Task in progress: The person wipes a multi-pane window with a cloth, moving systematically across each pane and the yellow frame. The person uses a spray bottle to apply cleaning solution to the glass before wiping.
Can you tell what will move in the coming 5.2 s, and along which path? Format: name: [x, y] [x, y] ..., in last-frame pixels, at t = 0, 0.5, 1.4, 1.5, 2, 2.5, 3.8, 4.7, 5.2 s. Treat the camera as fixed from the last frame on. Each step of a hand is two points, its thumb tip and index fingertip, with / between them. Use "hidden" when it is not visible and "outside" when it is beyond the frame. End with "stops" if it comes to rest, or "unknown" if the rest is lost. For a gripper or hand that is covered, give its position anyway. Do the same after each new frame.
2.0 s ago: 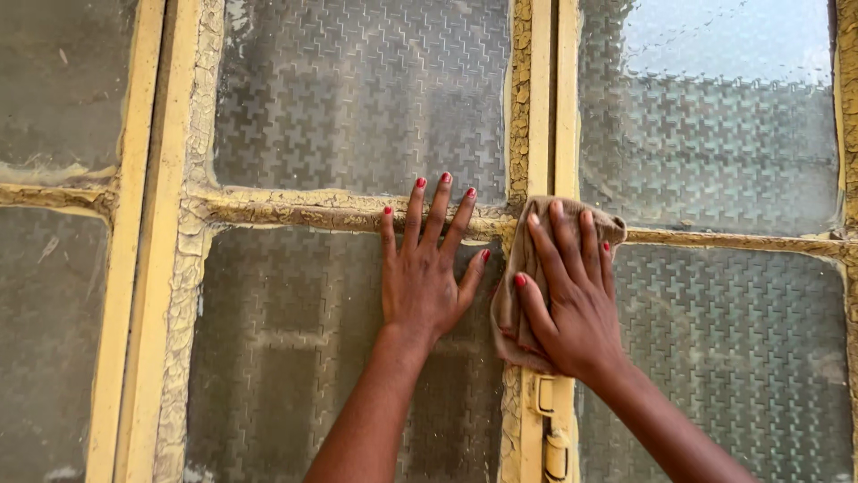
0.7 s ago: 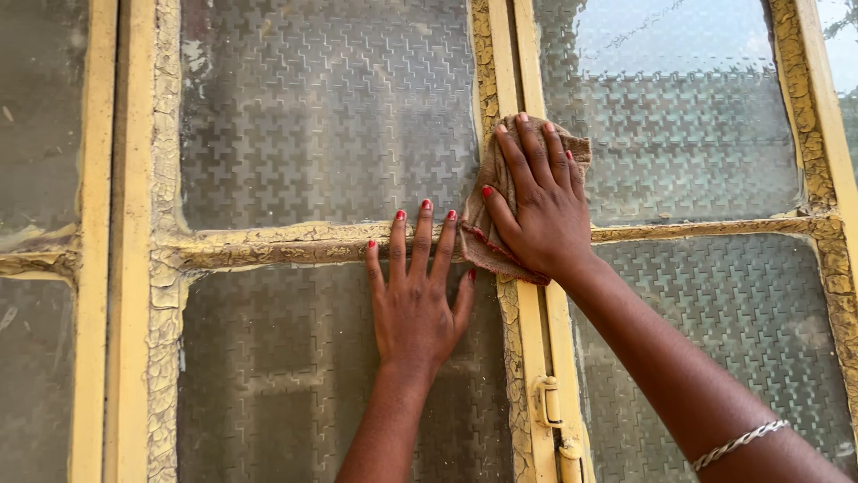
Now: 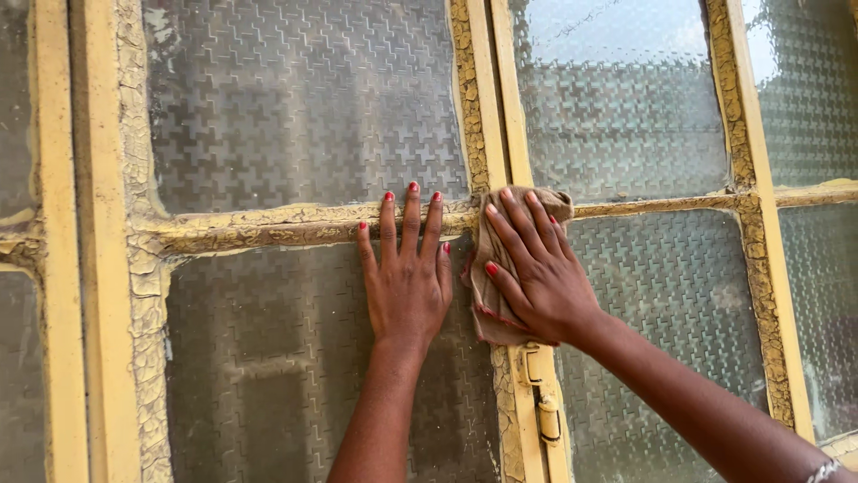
brown cleaning cloth: [517, 266] [515, 209] [665, 179] [633, 175] [553, 175] [627, 152] [596, 231] [732, 252] [572, 269]
left hand: [444, 246]/[436, 194] [430, 245]/[427, 199] [537, 177]/[496, 144] [544, 175]/[500, 140] [550, 170]/[506, 125] [541, 179]/[509, 126] [553, 247]/[513, 199] [568, 285]/[516, 227] [571, 287]/[515, 228]
right hand: [492, 266]/[494, 205] [487, 213]/[490, 147] [629, 172]/[645, 117] [597, 170]/[606, 115] [529, 169]/[521, 118] [604, 139]/[619, 88] [570, 211]/[562, 192] [700, 262]/[704, 218] [543, 281]/[540, 232]

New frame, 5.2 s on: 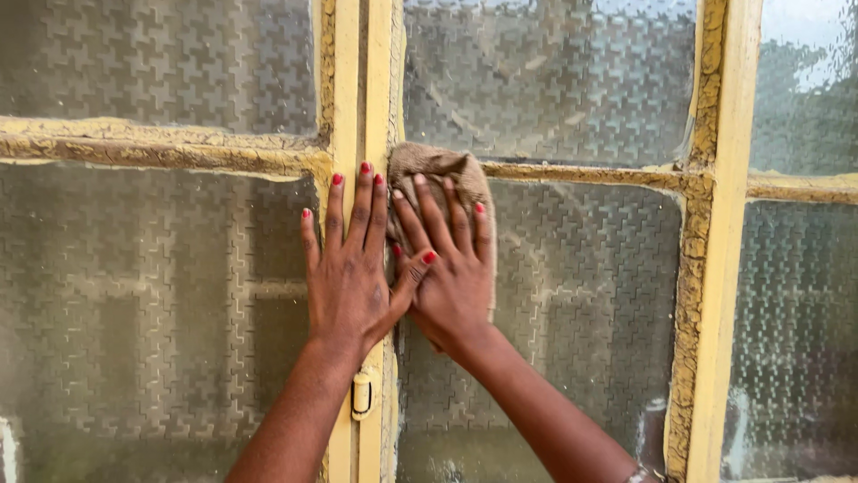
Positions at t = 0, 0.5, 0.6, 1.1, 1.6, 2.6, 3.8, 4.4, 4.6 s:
brown cleaning cloth: [441, 235] [606, 237] [661, 243] [600, 323] [439, 243] [649, 276] [442, 330] [575, 352] [651, 297]
left hand: [433, 254]/[375, 177] [416, 252]/[373, 181] [414, 254]/[372, 183] [416, 278]/[374, 213] [416, 276]/[377, 213] [400, 296]/[357, 235] [404, 318]/[360, 258] [396, 317]/[362, 258] [396, 319]/[361, 261]
right hand: [404, 242]/[409, 186] [573, 249]/[580, 195] [619, 251]/[628, 197] [555, 337]/[571, 283] [396, 246]/[397, 194] [617, 286]/[625, 236] [405, 355]/[402, 303] [543, 371]/[541, 323] [614, 301]/[622, 253]

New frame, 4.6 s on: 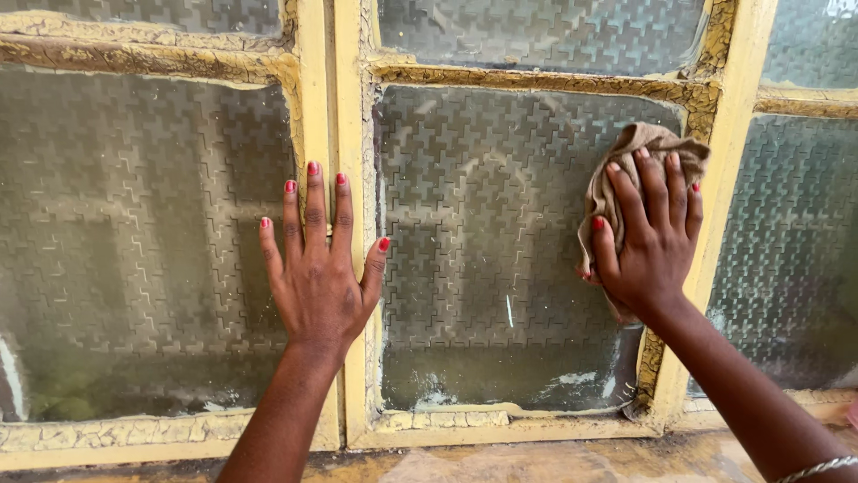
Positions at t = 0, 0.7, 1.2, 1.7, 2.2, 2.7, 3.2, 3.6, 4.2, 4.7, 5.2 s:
brown cleaning cloth: [642, 215] [606, 324] [485, 268] [416, 309] [447, 376] [572, 370] [438, 326] [511, 198] [622, 194] [422, 176] [584, 184]
left hand: [380, 239]/[341, 178] [391, 268]/[348, 207] [396, 276]/[348, 216] [378, 270]/[352, 217] [369, 273]/[350, 219] [376, 271]/[350, 220] [376, 274]/[349, 223] [385, 278]/[351, 224] [428, 189]/[368, 102] [422, 186]/[361, 104] [414, 189]/[358, 111]
right hand: [603, 220]/[616, 170] [572, 346]/[567, 295] [440, 288]/[442, 232] [373, 343]/[379, 286] [442, 418]/[403, 396] [567, 416]/[526, 391] [416, 380]/[374, 337] [481, 227]/[464, 174] [574, 183]/[608, 114] [373, 173]/[379, 103] [555, 176]/[568, 108]

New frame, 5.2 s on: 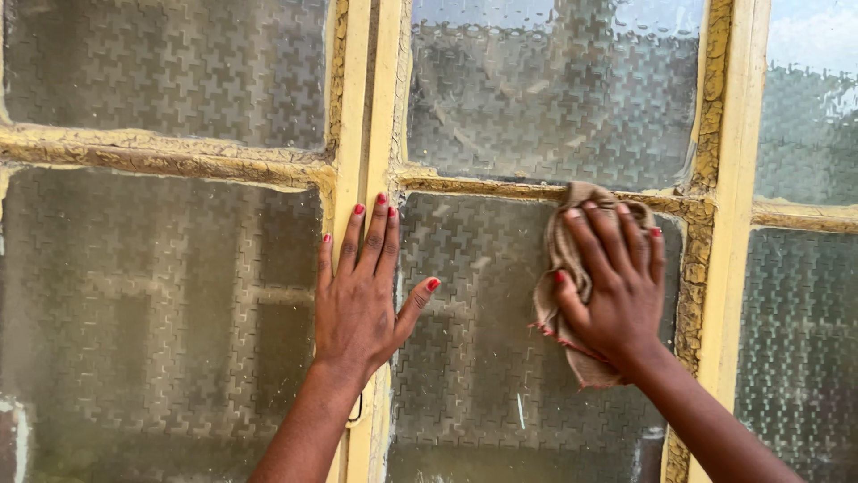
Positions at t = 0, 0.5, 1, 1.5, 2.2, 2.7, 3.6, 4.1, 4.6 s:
brown cleaning cloth: [597, 282] [634, 298] [440, 300] [634, 312] [468, 332] [442, 317] [453, 291] [460, 267] [647, 285]
left hand: [434, 280]/[388, 209] [439, 295]/[393, 218] [438, 292]/[388, 214] [432, 294]/[391, 221] [431, 301]/[386, 230] [437, 308]/[388, 230] [432, 307]/[383, 229] [418, 302]/[377, 231] [415, 301]/[379, 233]
right hand: [568, 272]/[579, 212] [595, 286]/[624, 229] [396, 303]/[400, 242] [600, 306]/[617, 250] [436, 348]/[428, 286] [403, 338]/[403, 272] [418, 326]/[402, 260] [432, 279]/[422, 212] [608, 276]/[630, 217]

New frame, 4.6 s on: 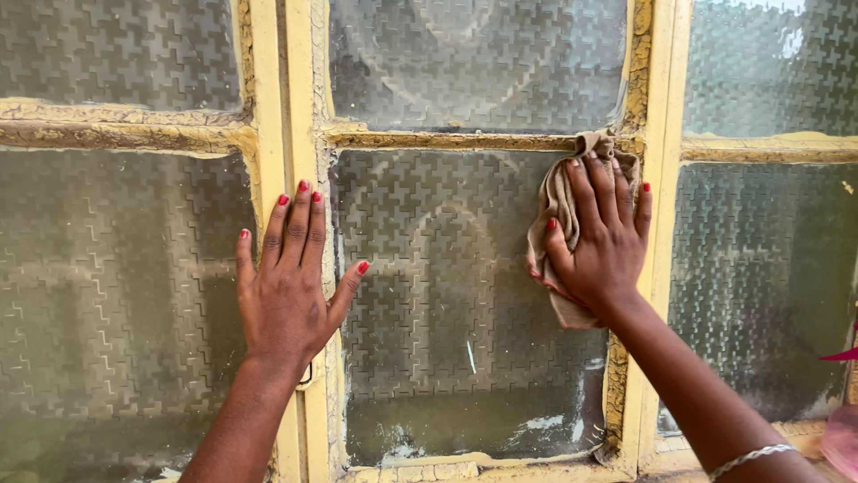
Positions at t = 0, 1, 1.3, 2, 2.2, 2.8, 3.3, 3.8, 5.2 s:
brown cleaning cloth: [585, 231] [566, 291] [450, 236] [552, 233] [595, 248] [642, 194] [646, 237] [638, 329] [629, 367]
left hand: [361, 265]/[316, 198] [380, 224]/[315, 138] [378, 223]/[311, 142] [369, 222]/[315, 147] [370, 222]/[316, 147] [372, 223]/[315, 145] [372, 236]/[314, 161] [368, 279]/[309, 210] [374, 305]/[313, 242]
right hand: [549, 226]/[567, 165] [532, 276]/[564, 225] [411, 223]/[441, 163] [526, 229]/[536, 166] [566, 233]/[583, 183] [623, 167]/[672, 111] [623, 202]/[668, 157] [614, 302]/[654, 259] [583, 360]/[602, 312]

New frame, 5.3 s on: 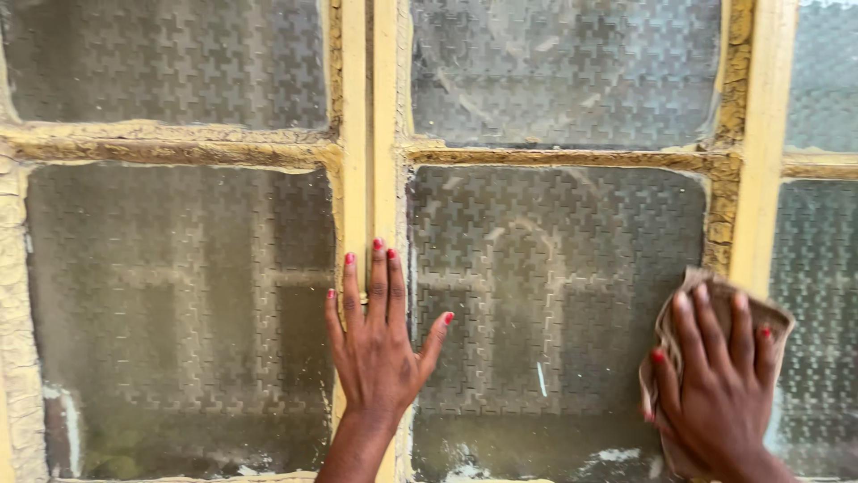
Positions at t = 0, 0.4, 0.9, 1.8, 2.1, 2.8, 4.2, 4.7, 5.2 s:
brown cleaning cloth: [713, 372] [507, 269] [549, 262] [658, 318] [586, 277] [645, 255] [626, 296] [510, 256] [467, 291]
left hand: [444, 315]/[388, 253] [441, 312]/[390, 255] [431, 306]/[392, 252] [515, 278]/[474, 215] [508, 276]/[452, 218] [496, 277]/[445, 224] [499, 312]/[443, 246] [465, 286]/[446, 229] [464, 273]/[417, 198]
right hand: [659, 353]/[680, 300] [454, 263]/[467, 200] [506, 255]/[511, 197] [620, 300]/[648, 247] [543, 256]/[566, 198] [594, 235]/[618, 177] [573, 271]/[609, 214] [461, 260]/[455, 196] [397, 314]/[405, 233]

